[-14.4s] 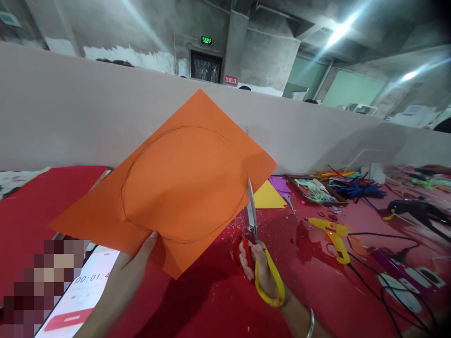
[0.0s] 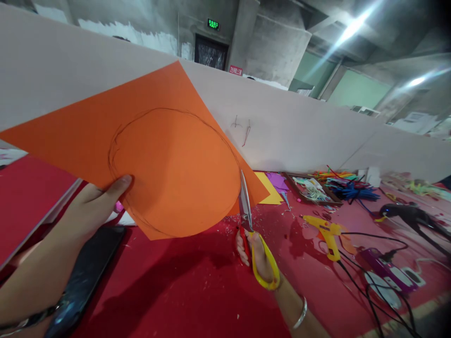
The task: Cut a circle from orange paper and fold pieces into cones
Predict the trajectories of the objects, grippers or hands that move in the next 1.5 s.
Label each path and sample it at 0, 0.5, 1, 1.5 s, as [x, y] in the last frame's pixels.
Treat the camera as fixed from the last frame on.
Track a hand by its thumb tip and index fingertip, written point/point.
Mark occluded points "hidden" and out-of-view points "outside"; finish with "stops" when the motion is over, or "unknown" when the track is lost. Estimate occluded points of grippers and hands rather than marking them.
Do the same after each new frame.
left hand: [131, 175]/[134, 166] [130, 176]/[138, 172] [132, 182]/[142, 176] [133, 178]/[139, 168]
right hand: [252, 231]/[238, 243] [237, 236]/[231, 233] unknown

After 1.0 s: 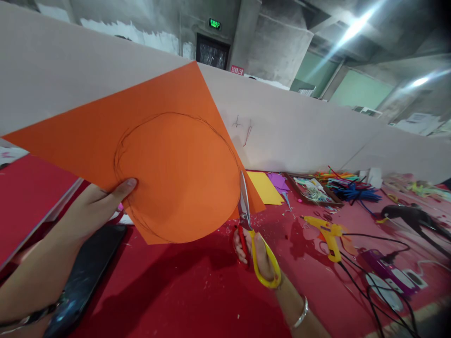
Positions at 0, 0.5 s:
left hand: [135, 182]/[144, 176] [135, 178]/[141, 167]

